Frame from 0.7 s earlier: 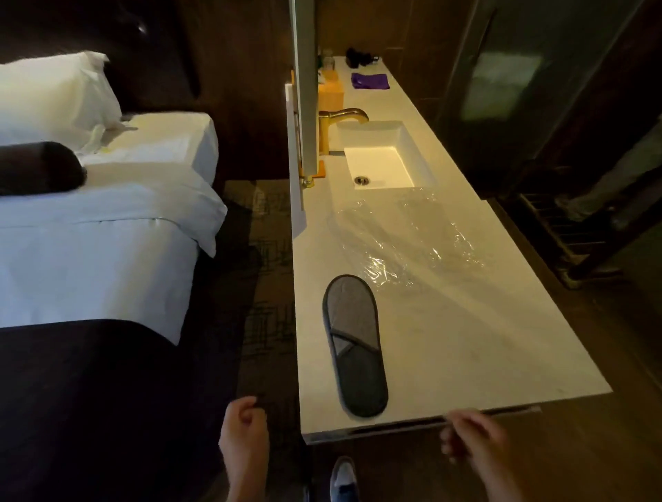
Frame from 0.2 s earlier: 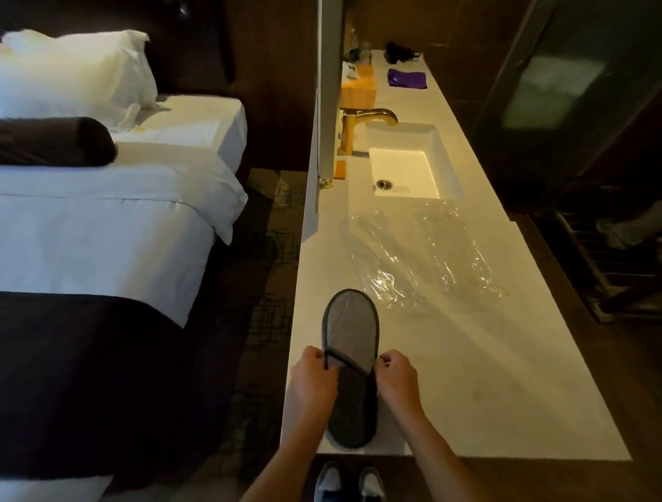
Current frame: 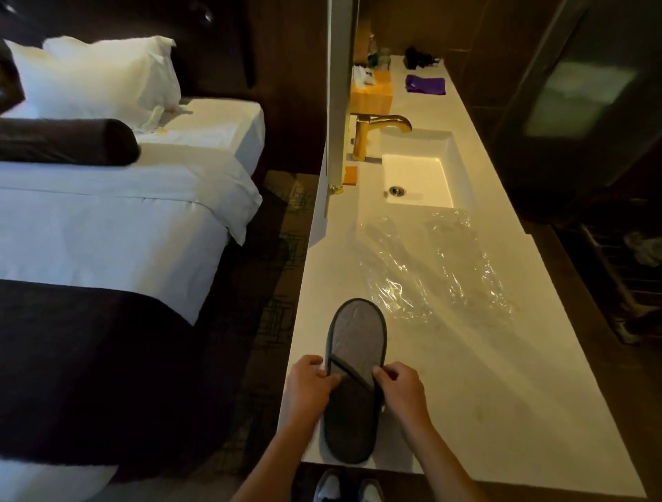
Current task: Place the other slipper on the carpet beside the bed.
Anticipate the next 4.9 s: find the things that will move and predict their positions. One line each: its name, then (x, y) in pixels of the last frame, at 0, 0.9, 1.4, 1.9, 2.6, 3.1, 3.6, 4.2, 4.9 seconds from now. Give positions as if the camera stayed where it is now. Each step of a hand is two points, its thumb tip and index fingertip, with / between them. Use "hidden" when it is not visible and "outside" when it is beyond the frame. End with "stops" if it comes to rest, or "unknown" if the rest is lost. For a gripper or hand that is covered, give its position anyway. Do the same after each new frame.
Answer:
gray slipper: (354, 379) (217, 329) (149, 280) (191, 204) (233, 151) (259, 179) (279, 230) (287, 250) (286, 254)
left hand: (338, 375)/(325, 359) (192, 316)/(202, 319) (127, 271)/(135, 272) (175, 195)/(180, 198) (221, 138)/(226, 141) (249, 167)/(254, 175) (271, 221)/(274, 222) (278, 239)/(286, 245) (282, 242)/(289, 247)
right hand: (374, 366)/(374, 374) (227, 309)/(232, 318) (155, 261)/(158, 271) (198, 184)/(199, 189) (240, 139)/(242, 147) (266, 166)/(266, 171) (285, 223)/(287, 226) (290, 242)/(291, 242) (288, 246)/(290, 250)

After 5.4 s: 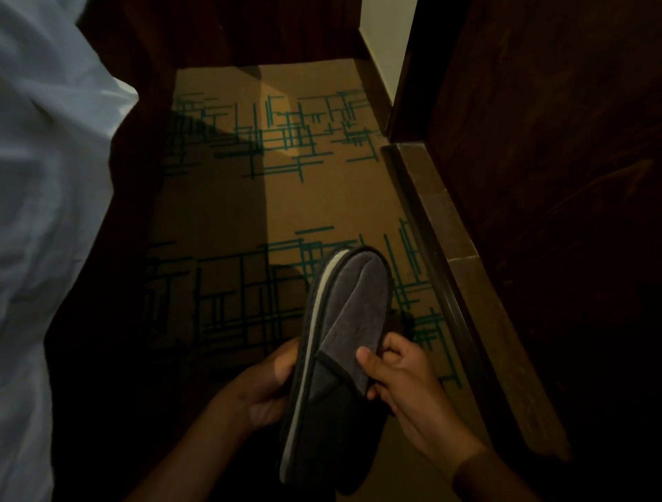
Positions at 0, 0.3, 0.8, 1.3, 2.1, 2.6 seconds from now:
gray slipper: (340, 371) (357, 354) (334, 390) (332, 375) stops
gray slipper: (301, 364) (326, 322) (321, 308) (323, 310) stops
left hand: (328, 351)/(354, 348) (319, 323)/(328, 307) (317, 288)/(322, 277) (319, 289)/(320, 278) (337, 338)/(343, 275) (329, 338)/(334, 281)
right hand: (358, 350)/(363, 357) (373, 356)/(373, 348) (348, 408)/(357, 409) (342, 401)/(335, 406) stops

